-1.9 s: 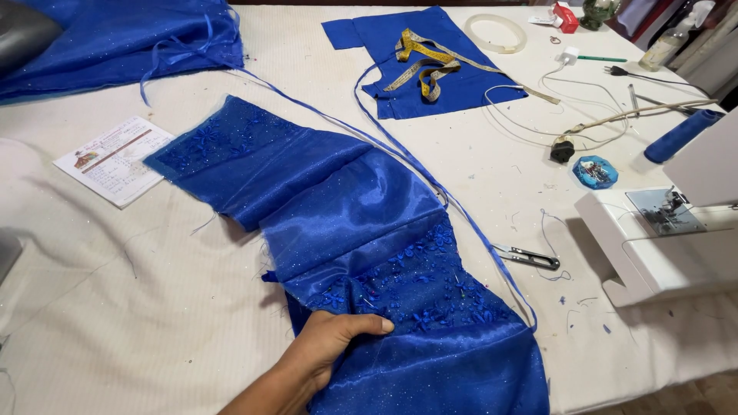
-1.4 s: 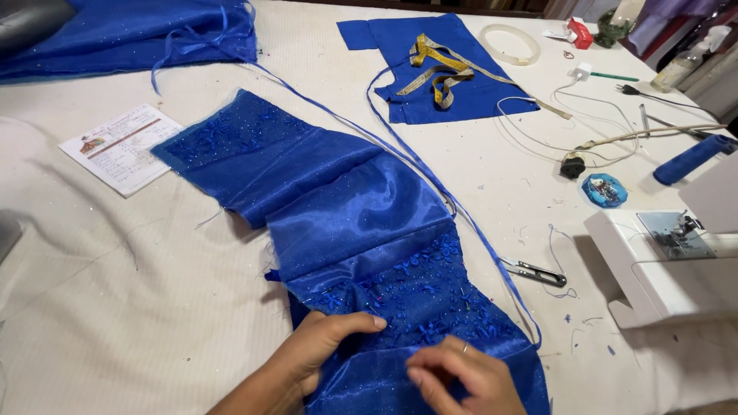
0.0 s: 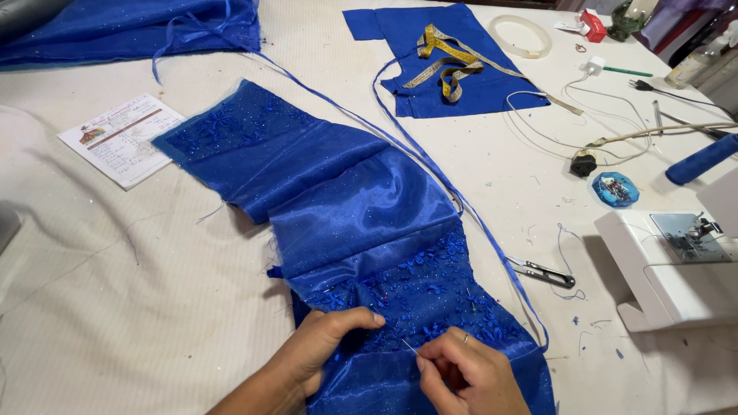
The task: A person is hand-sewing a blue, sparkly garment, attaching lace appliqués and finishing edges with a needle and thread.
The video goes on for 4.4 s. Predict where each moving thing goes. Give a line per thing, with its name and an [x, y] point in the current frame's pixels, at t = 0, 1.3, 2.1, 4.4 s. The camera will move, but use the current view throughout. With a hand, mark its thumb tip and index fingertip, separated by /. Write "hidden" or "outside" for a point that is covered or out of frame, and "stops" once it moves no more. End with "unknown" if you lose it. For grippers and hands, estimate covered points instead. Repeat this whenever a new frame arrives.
left hand: [384, 321]/[387, 313] [392, 338]/[392, 317] stops
right hand: [420, 363]/[420, 369] [432, 344]/[413, 333] [430, 343]/[415, 329] unknown

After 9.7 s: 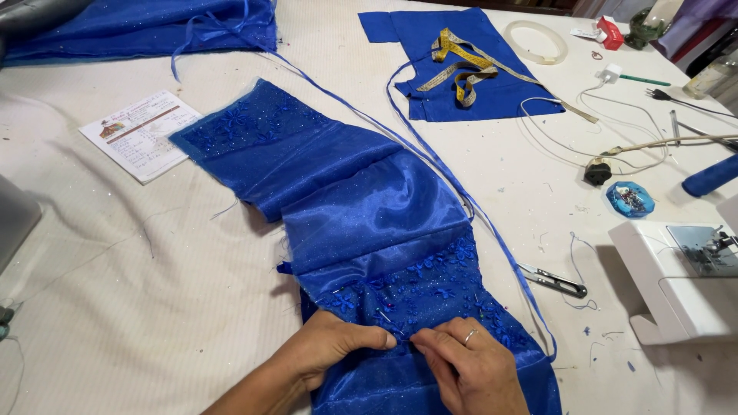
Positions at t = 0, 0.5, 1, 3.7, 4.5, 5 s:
sewing needle with thread: [407, 339] [407, 340] [411, 344] hidden hidden [409, 354]
left hand: [394, 340]/[396, 319] [396, 343]/[398, 318] [396, 345]/[400, 308] [399, 330]/[395, 328] [411, 321]/[405, 308] [399, 309]/[400, 305]

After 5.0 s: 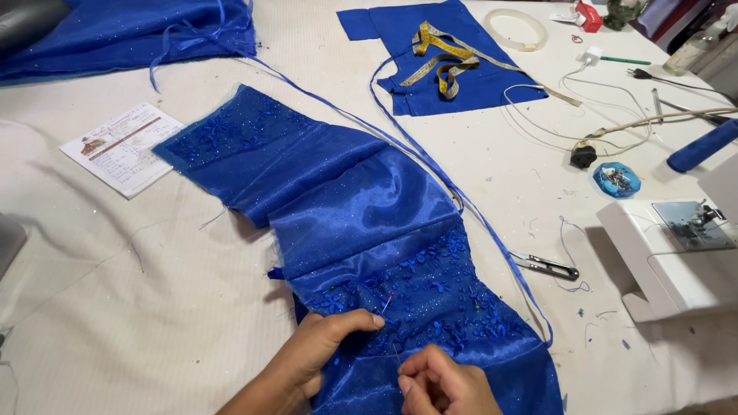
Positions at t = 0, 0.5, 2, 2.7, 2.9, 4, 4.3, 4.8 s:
blue satin bodice with lace appliqués: [369, 236] [372, 234] [369, 233] [369, 233] [368, 233] [382, 230] [386, 231] [388, 234]
sewing needle with thread: [400, 363] [400, 354] [398, 352] [397, 351] [394, 349] hidden hidden hidden
left hand: [384, 321]/[386, 315] [383, 319]/[386, 315] [383, 319]/[385, 315] [383, 319]/[383, 312] [380, 319]/[380, 307] [390, 322]/[387, 317] [418, 336]/[407, 357] [419, 327]/[400, 352]
right hand: [401, 382]/[402, 383] [402, 380]/[405, 381] [399, 376]/[400, 373] [395, 371]/[398, 363] [393, 368]/[397, 364] [378, 365]/[377, 363] [375, 364]/[374, 361] [377, 360]/[383, 369]

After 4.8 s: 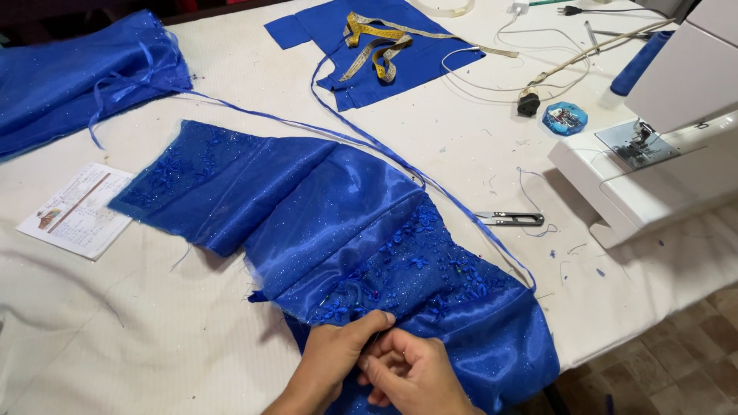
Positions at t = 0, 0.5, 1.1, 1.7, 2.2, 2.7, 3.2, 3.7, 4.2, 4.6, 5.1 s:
blue satin bodice with lace appliqués: [341, 236] [339, 235] [337, 237] [338, 238] [338, 239] [339, 239] [335, 238] [332, 238] [325, 243] stops
sewing needle with thread: hidden [361, 353] [365, 346] hidden hidden hidden [387, 314] [387, 307] [453, 244] [379, 189] [305, 108]
left hand: [392, 317]/[377, 346] [385, 316]/[369, 332] [378, 318]/[371, 323] [375, 320]/[383, 319] [377, 322]/[384, 320] [383, 322]/[389, 320] [389, 325]/[393, 325] [377, 313]/[382, 316] [368, 307]/[375, 308] [363, 307]/[372, 313] [356, 309]/[365, 316]
right hand: [361, 359]/[370, 367] [357, 362]/[365, 368] [360, 361]/[365, 367] [362, 363]/[368, 365] [365, 359]/[371, 359] [368, 354]/[372, 347] [381, 352]/[381, 345] [385, 310]/[386, 318] [433, 275]/[433, 279] [387, 190]/[386, 192] [307, 108]/[308, 106]

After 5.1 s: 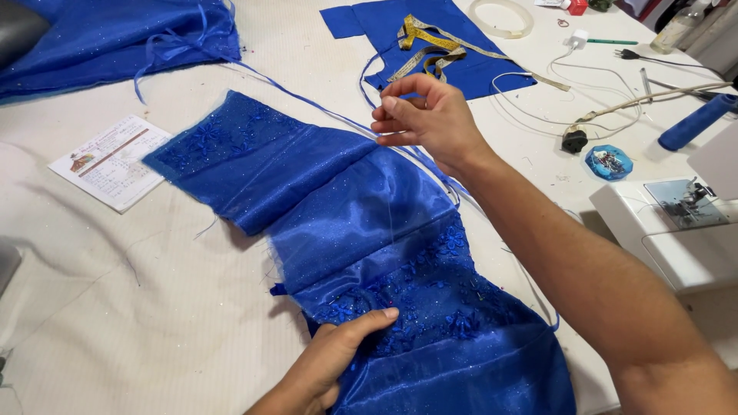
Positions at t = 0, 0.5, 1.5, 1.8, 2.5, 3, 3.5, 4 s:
sewing needle with thread: [381, 100] [360, 98] hidden hidden [409, 345] [406, 344] [401, 343] [400, 340]
left hand: [399, 309]/[398, 318] [414, 343]/[402, 316] [397, 323]/[398, 322] [406, 323]/[403, 319] stops
right hand: [383, 100]/[383, 98] [359, 100]/[358, 96] unknown

